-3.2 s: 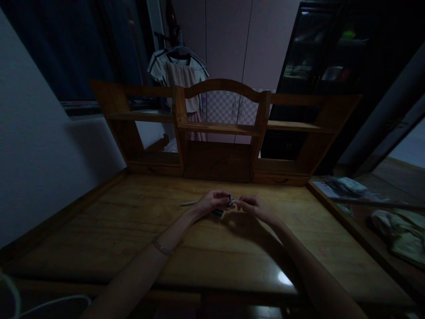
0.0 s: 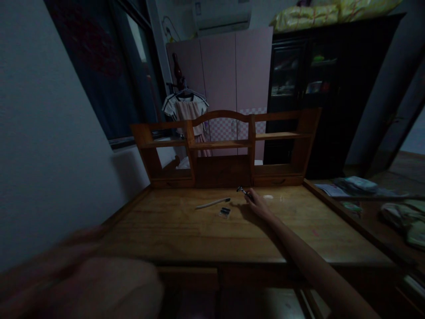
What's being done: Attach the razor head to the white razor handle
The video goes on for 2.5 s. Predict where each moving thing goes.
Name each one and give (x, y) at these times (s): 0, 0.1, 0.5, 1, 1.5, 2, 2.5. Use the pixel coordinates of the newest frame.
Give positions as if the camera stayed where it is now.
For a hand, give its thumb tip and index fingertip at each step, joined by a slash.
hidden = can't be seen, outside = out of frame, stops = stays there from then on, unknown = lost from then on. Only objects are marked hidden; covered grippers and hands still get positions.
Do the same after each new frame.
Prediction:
razor handle: (248, 196) (248, 194) (239, 196) (239, 195) (250, 193) (301, 197) (325, 210)
black razor head: (239, 189) (239, 187) (232, 193) (230, 193) (244, 183) (291, 184) (313, 204)
clear razor cartridge tray: (225, 213) (225, 213) (225, 213) (225, 213) (225, 212) (236, 211) (300, 212)
right hand: (246, 197)/(245, 196) (247, 196)/(244, 194) (240, 202)/(237, 197) (240, 205)/(236, 197) (248, 192)/(247, 191) (299, 191)/(298, 192) (318, 209)/(322, 210)

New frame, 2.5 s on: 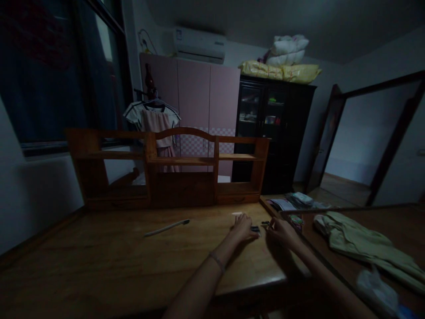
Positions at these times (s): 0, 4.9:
razor handle: (273, 228) (244, 219)
black razor head: (264, 222) (254, 217)
left hand: (262, 238)/(254, 227) (179, 221)/(176, 232)

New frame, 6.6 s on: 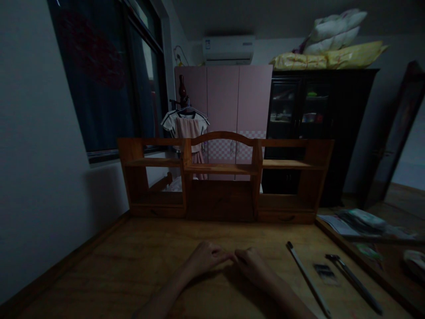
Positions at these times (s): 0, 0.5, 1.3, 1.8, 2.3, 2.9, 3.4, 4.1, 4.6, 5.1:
razor handle: (355, 283) (355, 283) (355, 283) (355, 283) (355, 283) (355, 283) (333, 279) (314, 275) (221, 277) (230, 261)
black razor head: (333, 257) (333, 257) (333, 257) (333, 257) (333, 257) (333, 257) (320, 258) (305, 260) (280, 251) (257, 242)
clear razor cartridge tray: (326, 274) (326, 274) (326, 274) (326, 274) (326, 274) (326, 274) (319, 274) (310, 275) (223, 266) (221, 264)
white toothbrush with dark bristles: (307, 277) (307, 277) (307, 277) (307, 277) (307, 277) (307, 277) (307, 277) (297, 282) (210, 270) hidden
left hand: (229, 256)/(215, 263) (229, 260)/(213, 263) (229, 258)/(215, 264) (229, 256)/(215, 262) (228, 256)/(214, 262) (228, 258)/(215, 261) (217, 245)/(217, 250) (216, 248)/(220, 253) (218, 245)/(222, 246) (211, 245)/(219, 245)

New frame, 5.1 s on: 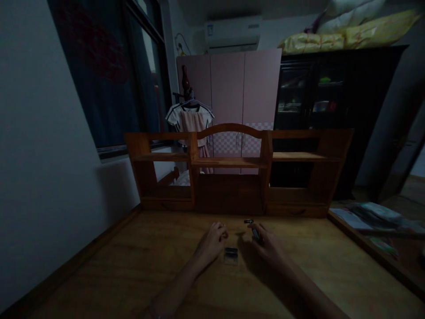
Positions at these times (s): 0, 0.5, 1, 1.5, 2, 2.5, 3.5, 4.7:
razor handle: (246, 253) (251, 241) (245, 240) (248, 240) (249, 242) (250, 244) (251, 245) (264, 233)
black razor head: (267, 237) (244, 228) (235, 231) (235, 235) (237, 237) (237, 239) (238, 239) (235, 252)
left hand: (221, 238)/(228, 238) (216, 233)/(221, 237) (233, 232)/(235, 229) (235, 236)/(236, 235) (236, 238)/(237, 235) (238, 239)/(240, 237) (237, 239)/(240, 238) (235, 258)/(238, 258)

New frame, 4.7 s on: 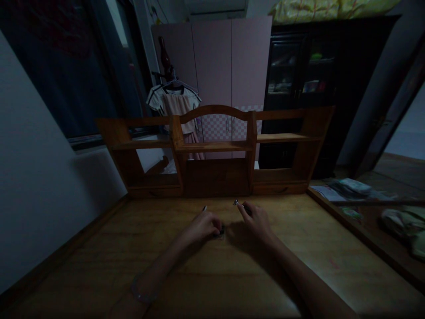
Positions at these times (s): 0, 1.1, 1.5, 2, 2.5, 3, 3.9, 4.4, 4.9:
white toothbrush with dark bristles: (204, 210) (195, 228) (204, 210) (208, 200) (211, 201) (216, 202) (220, 205) stops
left hand: (219, 233)/(222, 232) (198, 223)/(195, 221) (205, 207)/(204, 210) (207, 204)/(211, 203) (209, 205)/(213, 200) (214, 207)/(218, 203) (217, 211)/(220, 205) stops
right hand: (240, 206)/(241, 211) (240, 209)/(239, 211) (241, 213)/(239, 213) (240, 209)/(238, 204) (248, 209)/(247, 205) (244, 210)/(243, 208) stops

